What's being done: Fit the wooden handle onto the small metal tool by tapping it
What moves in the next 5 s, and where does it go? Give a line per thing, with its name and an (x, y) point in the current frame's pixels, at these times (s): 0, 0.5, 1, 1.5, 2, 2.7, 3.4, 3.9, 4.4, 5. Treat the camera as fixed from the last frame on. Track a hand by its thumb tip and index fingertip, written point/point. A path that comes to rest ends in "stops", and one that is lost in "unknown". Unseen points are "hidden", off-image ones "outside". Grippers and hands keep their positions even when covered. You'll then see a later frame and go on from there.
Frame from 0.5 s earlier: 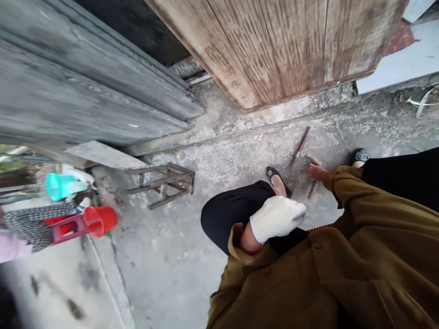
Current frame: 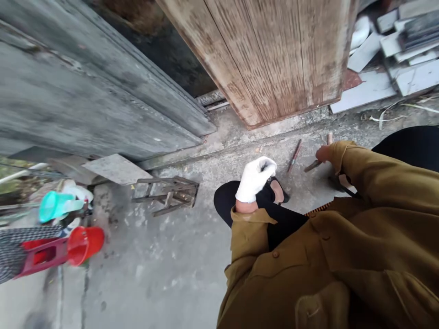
bent wooden handle with metal band: hidden (380, 107) hidden hidden hidden (325, 100) (351, 57) (301, 127) (311, 116) (329, 103)
left hand: (274, 168)/(277, 168) (298, 220)/(299, 214) (306, 193)/(305, 193) (317, 204)/(319, 196) unknown

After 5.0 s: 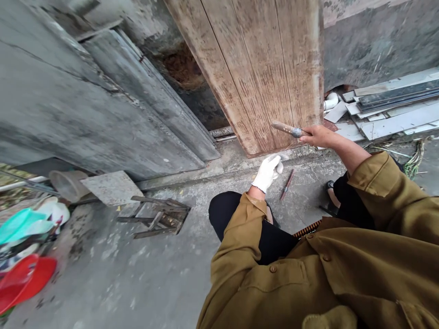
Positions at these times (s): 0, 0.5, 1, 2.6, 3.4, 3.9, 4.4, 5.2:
bent wooden handle with metal band: (302, 134) (301, 144) (297, 158) (300, 145) (303, 150) (295, 159) (297, 154) (299, 146)
left hand: (281, 157)/(288, 158) (284, 167)/(284, 168) (289, 168)/(292, 168) (295, 178)/(296, 182) (277, 161)/(283, 165) (295, 178)/(295, 180) (291, 173)/(293, 176) (288, 172)/(290, 175)
right hand: (300, 140)/(303, 142) (300, 150)/(301, 146) (299, 164)/(298, 166) (297, 155)/(302, 158) (305, 153)/(303, 158) (294, 165)/(299, 166) unknown

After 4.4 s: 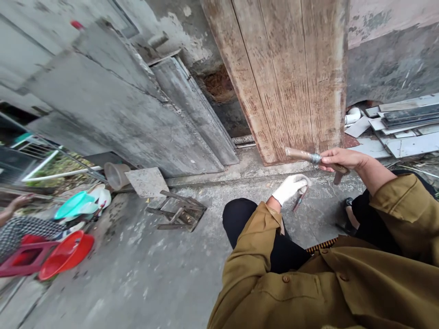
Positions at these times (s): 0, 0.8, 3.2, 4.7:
bent wooden handle with metal band: (316, 163) (319, 155) (321, 190) (319, 163)
slim reddish metal tool: (299, 200) (299, 200) (288, 220) (298, 217)
left hand: (309, 181)/(311, 185) (306, 180)/(307, 183) (306, 194)/(307, 196) (312, 192)/(313, 195)

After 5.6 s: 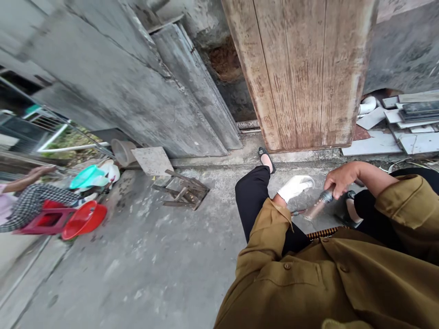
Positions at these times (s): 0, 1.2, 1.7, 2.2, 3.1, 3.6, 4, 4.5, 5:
bent wooden handle with metal band: (329, 194) (324, 180) (324, 151) (321, 166) (327, 150) (329, 194) (322, 167) (325, 171) (322, 151)
slim reddish metal tool: (299, 212) (303, 216) (298, 214) (303, 213) (311, 210) (307, 204) (318, 208) (321, 206) (316, 206)
right hand: (340, 201)/(339, 198) (327, 184)/(331, 181) (322, 157)/(326, 160) (323, 173)/(326, 176) (326, 155)/(331, 160) (339, 200)/(338, 197) (321, 173)/(324, 170) (327, 177)/(328, 180) (318, 153)/(322, 159)

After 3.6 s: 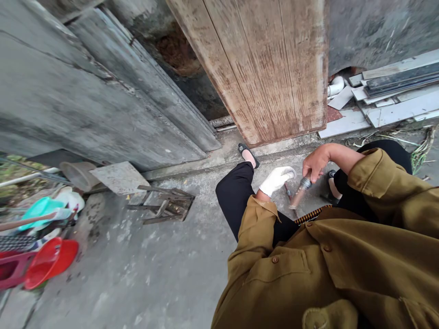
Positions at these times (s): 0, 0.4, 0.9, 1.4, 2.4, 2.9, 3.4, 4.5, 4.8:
bent wooden handle with metal band: (307, 181) (300, 155) (299, 159) (296, 139) (297, 139) (301, 154) (306, 181) (303, 173) (299, 165)
slim reddish metal tool: (289, 194) (300, 196) (302, 193) (298, 194) (300, 195) (303, 193) (304, 199) (292, 196) hidden
left hand: (296, 173)/(294, 173) (297, 175)/(297, 178) (284, 160)/(290, 162) (289, 162)/(293, 163) (296, 174)/(299, 177) (289, 169)/(291, 173) (287, 172)/(287, 174) (290, 181)/(293, 183) unknown
right hand: (317, 185)/(316, 182) (299, 160)/(302, 157) (302, 165)/(304, 167) (291, 142)/(297, 147) (293, 144)/(298, 147) (302, 159)/(303, 161) (314, 183)/(312, 182) (306, 177)/(309, 173) (303, 174)/(306, 171)

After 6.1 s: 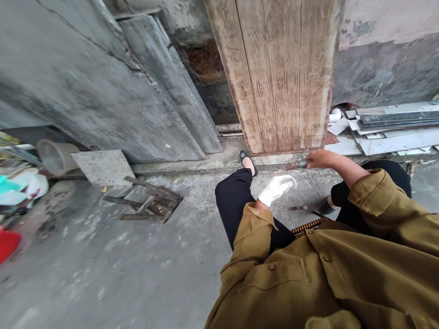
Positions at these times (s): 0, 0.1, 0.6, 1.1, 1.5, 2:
bent wooden handle with metal band: (307, 163) (310, 183) (302, 165) (301, 149) (307, 191) (307, 178)
slim reddish metal tool: (298, 208) (296, 215) (287, 201) (295, 197) (282, 208) (281, 199)
right hand: (307, 170)/(310, 168) (314, 187)/(315, 184) (304, 171)/(306, 168) (298, 155)/(303, 158) (314, 194)/(313, 192) (310, 182)/(312, 179)

